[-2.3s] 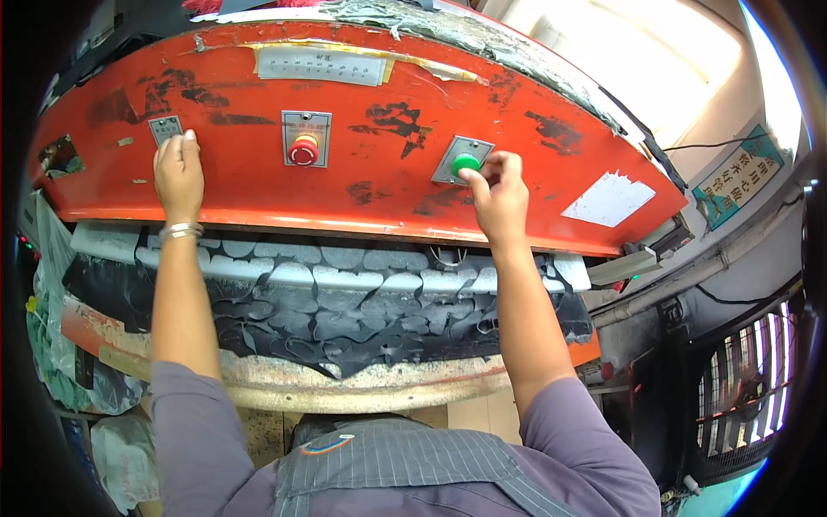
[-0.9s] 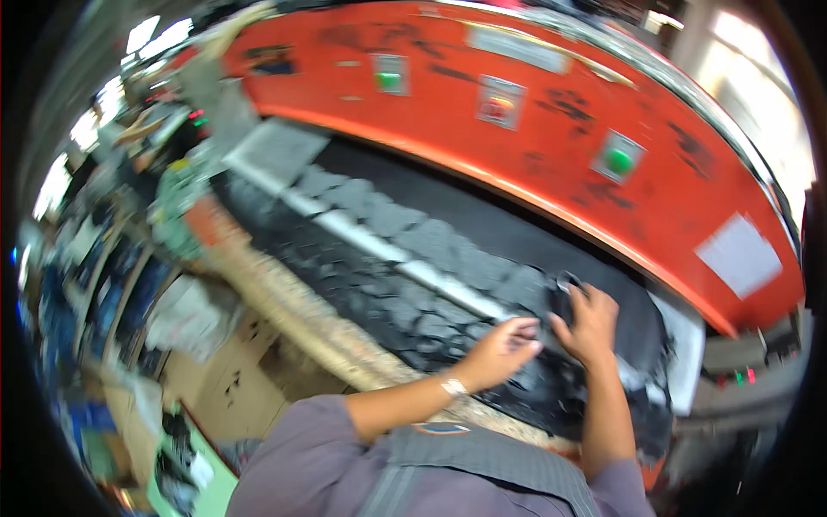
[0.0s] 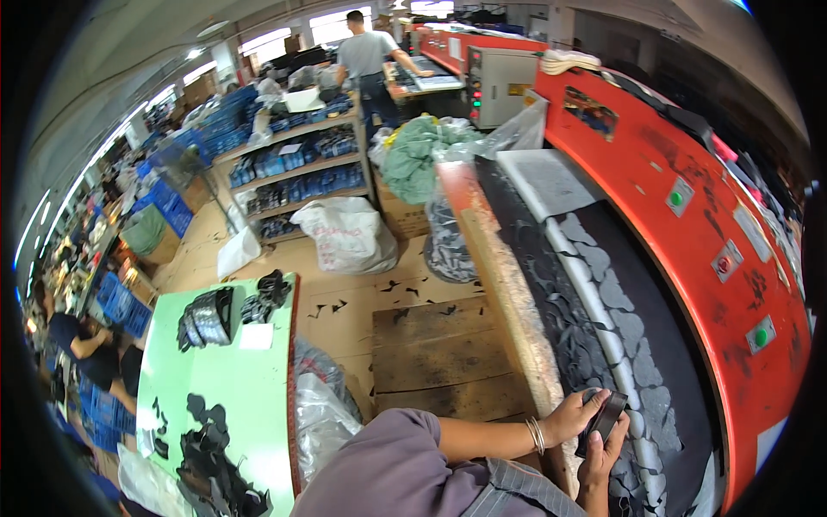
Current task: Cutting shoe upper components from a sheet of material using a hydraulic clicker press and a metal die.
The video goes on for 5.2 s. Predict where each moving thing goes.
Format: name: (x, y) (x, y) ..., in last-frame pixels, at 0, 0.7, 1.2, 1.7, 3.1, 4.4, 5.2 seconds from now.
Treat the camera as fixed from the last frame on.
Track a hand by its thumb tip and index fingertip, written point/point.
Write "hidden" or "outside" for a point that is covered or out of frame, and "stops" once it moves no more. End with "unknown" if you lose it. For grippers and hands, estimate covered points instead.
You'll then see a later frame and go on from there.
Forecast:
large bell-shaped metal die: (602, 416) (627, 433) (679, 392) outside (668, 438) hidden (670, 425)
bunch of bell-shaped black leather pieces: (596, 412) (260, 385) (227, 389) (227, 389) hidden hidden hidden
left hand: (608, 396)/(611, 405) (261, 379)/(273, 382) (331, 357)/(327, 354) (490, 320)/(493, 320) (644, 430)/(659, 412) (581, 316)/(582, 312) (627, 358)/(624, 356)
right hand: (596, 435)/(601, 414) (626, 390)/(618, 380) (676, 381)/(680, 369) outside (642, 476)/(665, 464) (577, 425)/(598, 422) (667, 399)/(666, 399)

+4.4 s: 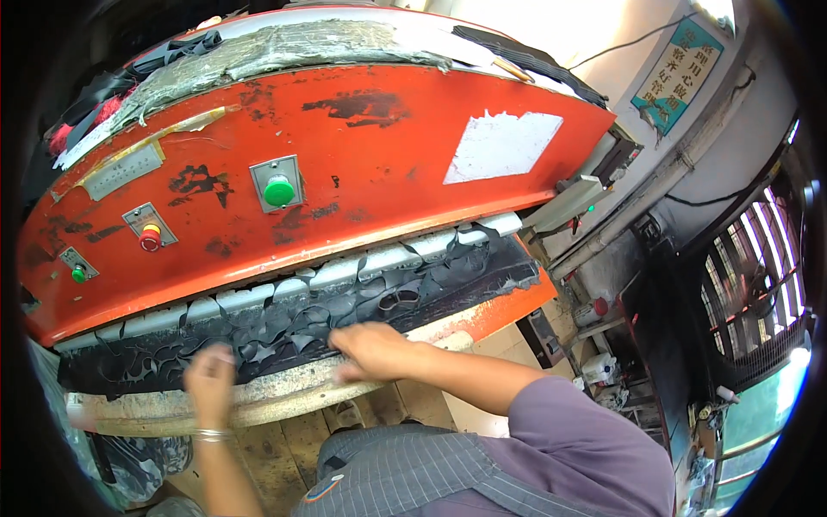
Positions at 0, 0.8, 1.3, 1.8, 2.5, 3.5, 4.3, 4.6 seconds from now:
large bell-shaped metal die: hidden (375, 228) (413, 203) (412, 218) (414, 219) hidden (415, 211) (417, 215)
small curved metal die: (399, 301) (399, 301) (399, 301) (399, 301) (399, 301) (399, 301) (402, 269) (461, 226)
left hand: (222, 357)/(219, 349) (274, 300)/(272, 302) (406, 248)/(402, 236) (385, 243)/(373, 213) (340, 242)/(329, 217) (316, 391)/(313, 387) (401, 243)/(393, 192) (418, 247)/(404, 200)
right hand: (339, 375)/(340, 344) (343, 233)/(343, 232) (433, 189)/(435, 181) (426, 247)/(431, 217) (434, 241)/(444, 209) (378, 395)/(371, 369) (405, 289)/(407, 273) (458, 237)/(471, 221)

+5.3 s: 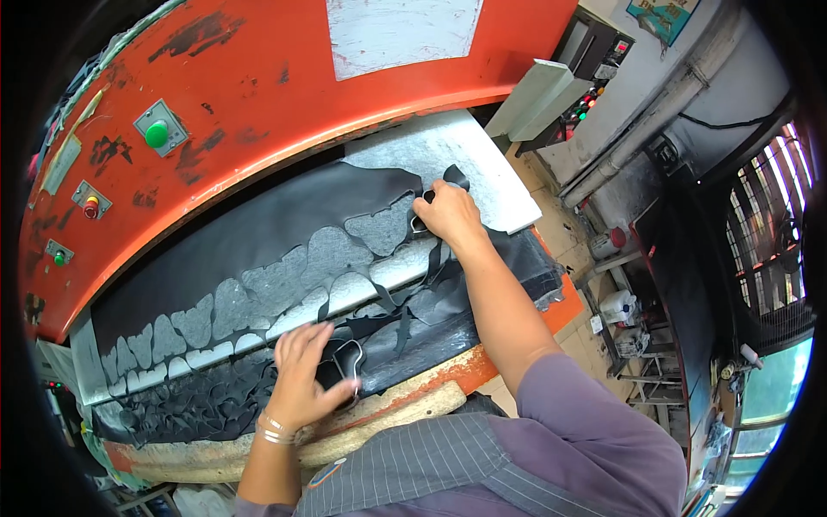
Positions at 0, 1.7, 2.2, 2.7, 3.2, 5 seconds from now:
small curved metal die: (423, 213) (404, 259) (389, 266) (419, 209) (418, 213) hidden
left hand: (358, 388)/(329, 329) (400, 258)/(399, 247) (366, 250)/(356, 262) (387, 257)/(391, 248) (389, 261)/(391, 257) outside
right hand: (419, 202)/(436, 194) (394, 291)/(395, 274) (393, 263)/(402, 271) (439, 205)/(441, 199) (427, 239)/(428, 191) (400, 139)/(386, 121)

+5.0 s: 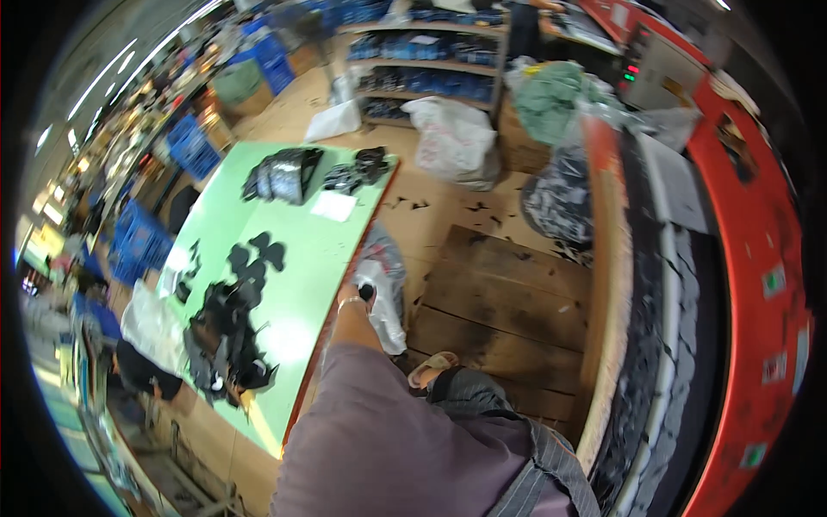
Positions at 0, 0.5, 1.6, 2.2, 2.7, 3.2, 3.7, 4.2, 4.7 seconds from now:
large bell-shaped metal die: (609, 447) (609, 447) (609, 447) (609, 447) (609, 447) (606, 443) (589, 475) (558, 506) (672, 240)
black leather sheet: (685, 362) (685, 362) (642, 339) (644, 341) (657, 346) (654, 332) (656, 306) stops
small black leather cutouts: (366, 292) (233, 239) hidden hidden hidden hidden hidden hidden hidden
left hand: (326, 278)/(323, 277) (209, 243)/(222, 245) (640, 172)/(637, 167) (658, 173)/(649, 165) (649, 163)/(642, 151) (622, 244)/(644, 238) (626, 190)/(628, 192) (645, 185)/(650, 187) (641, 187)/(658, 181)
right hand: (653, 500)/(665, 495) (658, 422)/(677, 412) (612, 502)/(607, 513) (595, 496)/(603, 498) (572, 503)/(585, 506) (588, 438)/(594, 424) (591, 473)/(602, 458) (530, 502)/(569, 514) (656, 239)/(681, 262)

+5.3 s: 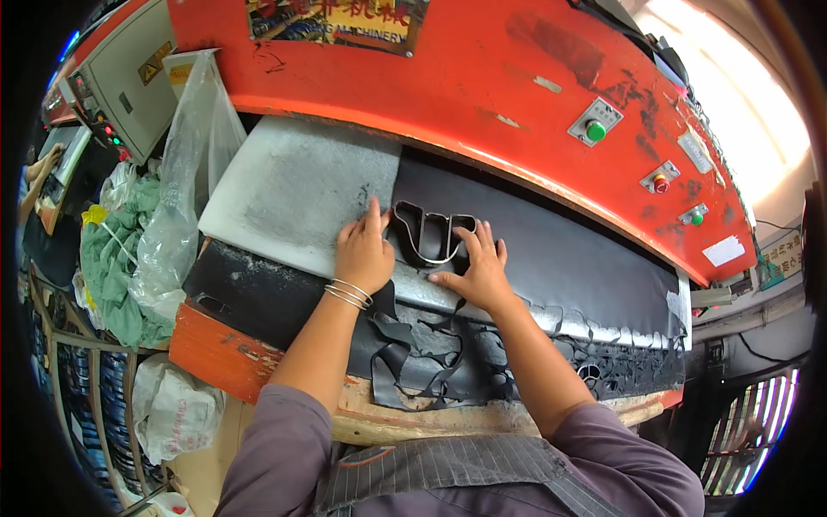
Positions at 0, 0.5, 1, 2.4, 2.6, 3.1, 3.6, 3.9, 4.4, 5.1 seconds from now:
large bell-shaped metal die: (432, 235) (433, 239) (425, 235) (426, 253) (459, 243) (484, 251) (475, 254) (475, 251) hidden hidden
left hand: (381, 244)/(370, 198) (377, 247)/(374, 208) (455, 252)/(455, 237) (422, 396)/(409, 401) (423, 317)/(421, 305) (444, 274)/(437, 226) (438, 272)/(431, 231) (437, 266)/(424, 215) (601, 218)/(573, 218) (601, 240)/(577, 238)
right hand: (430, 281)/(461, 228) (432, 279)/(457, 242) (598, 289)/(627, 264) (407, 246)/(404, 243) (456, 228)/(458, 220) (497, 281)/(512, 250) (487, 285)/(504, 255) (501, 282)/(532, 244) (710, 253)/(716, 263) (696, 250)/(704, 267)

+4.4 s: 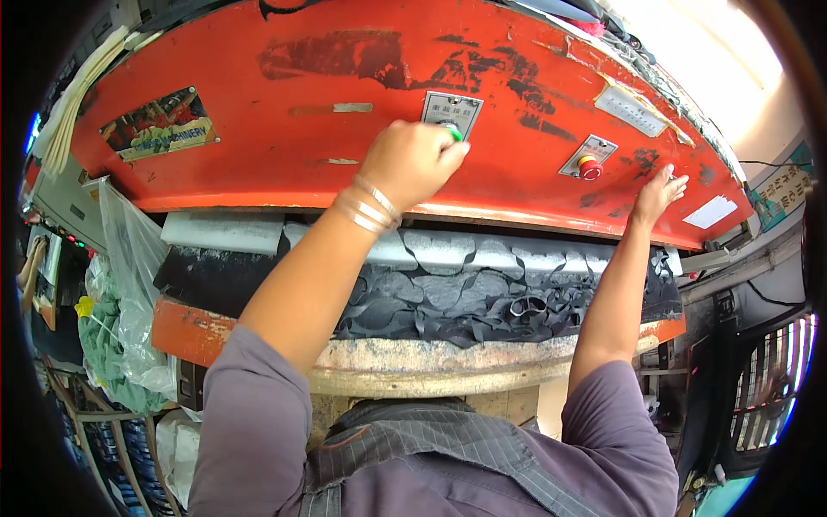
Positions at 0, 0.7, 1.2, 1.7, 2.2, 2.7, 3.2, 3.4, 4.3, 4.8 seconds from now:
large bell-shaped metal die: hidden hidden hidden (378, 256) (409, 202) (439, 224) (440, 227) (432, 226) (438, 219) (442, 214)
left hand: (461, 155)/(437, 165) (463, 177)/(440, 182) (401, 368)/(390, 371) (425, 406)/(407, 409) (363, 350)/(361, 322) (401, 246)/(386, 207) (398, 248)/(387, 207) (390, 237)/(377, 204) (444, 340)/(432, 344) (445, 351)/(432, 352)
right hand: (666, 166)/(682, 178) (649, 168)/(671, 187) (542, 183)/(557, 156) (378, 254)/(359, 243) (425, 187)/(421, 174) (441, 251)/(467, 211) (434, 259)/(460, 220) (471, 234)/(505, 196) (471, 365)/(469, 337) (455, 240)/(439, 235)

